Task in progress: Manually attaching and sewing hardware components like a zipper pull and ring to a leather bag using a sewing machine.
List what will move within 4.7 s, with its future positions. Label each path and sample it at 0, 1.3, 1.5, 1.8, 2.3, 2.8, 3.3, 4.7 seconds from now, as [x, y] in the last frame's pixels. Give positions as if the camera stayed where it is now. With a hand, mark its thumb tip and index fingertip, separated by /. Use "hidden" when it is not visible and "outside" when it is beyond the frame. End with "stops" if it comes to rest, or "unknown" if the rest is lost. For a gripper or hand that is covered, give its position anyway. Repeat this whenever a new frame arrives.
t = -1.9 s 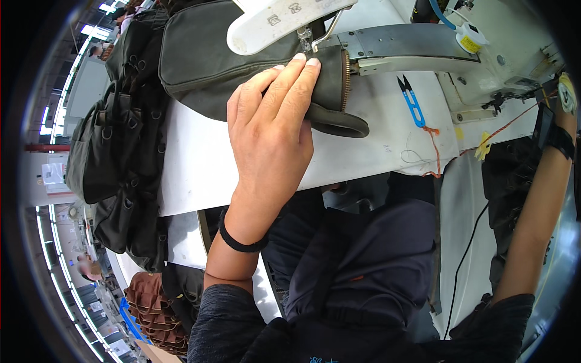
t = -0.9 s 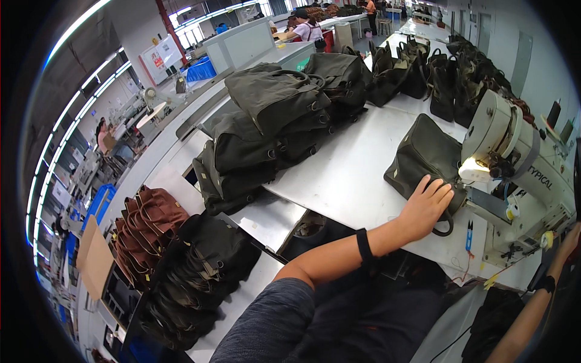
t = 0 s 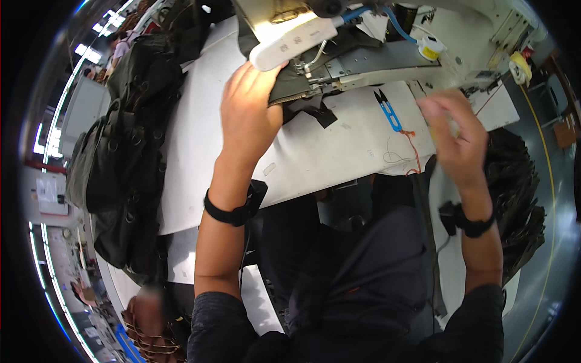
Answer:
left hand: [264, 98]/[282, 63] [297, 107]/[305, 95] [300, 108]/[307, 96] [300, 108]/[306, 96] [300, 110]/[304, 91] [291, 97]/[296, 87] [298, 102]/[301, 93] [297, 101]/[303, 89]
right hand: [431, 105]/[427, 99] [316, 102]/[305, 102] [318, 101]/[307, 103] [322, 99]/[309, 104] [317, 90]/[308, 107] [315, 80]/[305, 99] [330, 90]/[314, 105] [315, 89]/[314, 98]

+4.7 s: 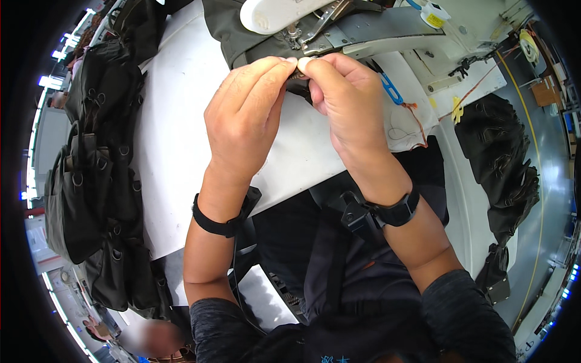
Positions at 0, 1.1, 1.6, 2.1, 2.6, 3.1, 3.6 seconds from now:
olive green zippered handbag: [254, 45] [240, 39] [244, 39] [239, 47] [232, 46] [240, 46] [236, 48]
left hand: [282, 80]/[290, 64] [284, 80]/[290, 60] [280, 81]/[289, 62] [282, 80]/[293, 65] [277, 68]/[287, 55] [278, 65]/[284, 55] [282, 63]/[286, 55]
right hand: [304, 63]/[303, 74] [299, 70]/[296, 70] [305, 68]/[297, 72] [308, 63]/[305, 70] [323, 54]/[318, 64] [306, 30]/[305, 43] [305, 28]/[311, 47]

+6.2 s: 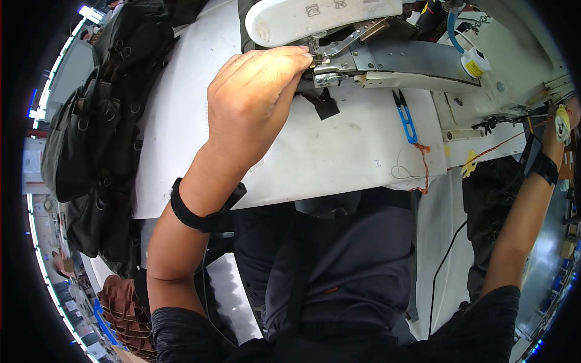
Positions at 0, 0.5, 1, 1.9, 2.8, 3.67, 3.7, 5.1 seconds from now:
olive green zippered handbag: [263, 50] [259, 49] [263, 49] [265, 48] [271, 65] [219, 67] [220, 66] [264, 190]
left hand: [297, 69]/[304, 63] [293, 68]/[301, 60] [298, 66]/[305, 60] [294, 78]/[300, 65] [295, 40]/[311, 22] [236, 118]/[298, 69] [236, 117]/[300, 71] [233, 89]/[232, 73]

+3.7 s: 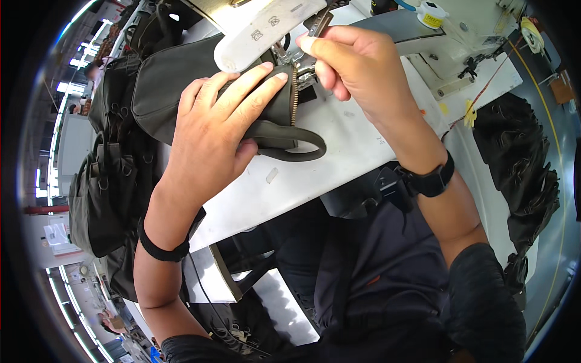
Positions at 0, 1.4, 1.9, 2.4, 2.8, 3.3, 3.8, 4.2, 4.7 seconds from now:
olive green zippered handbag: [213, 98] [285, 195] [293, 189] [288, 180] [287, 177] [283, 176] [285, 171] [283, 164] [278, 169]
left hand: [242, 137]/[282, 81] [232, 115]/[227, 100] [280, 78]/[274, 74] [285, 88]/[277, 75] [291, 100]/[276, 81] [292, 96]/[280, 75] [305, 94]/[283, 62] [295, 86]/[279, 52] [259, 90]/[247, 68]
right hand: [313, 42]/[302, 44] [336, 155]/[322, 187] [316, 90]/[306, 106] [307, 93]/[294, 100] [322, 125]/[315, 133] [318, 125]/[310, 126] [322, 116]/[310, 111] [323, 119]/[307, 115] [323, 103]/[311, 104]

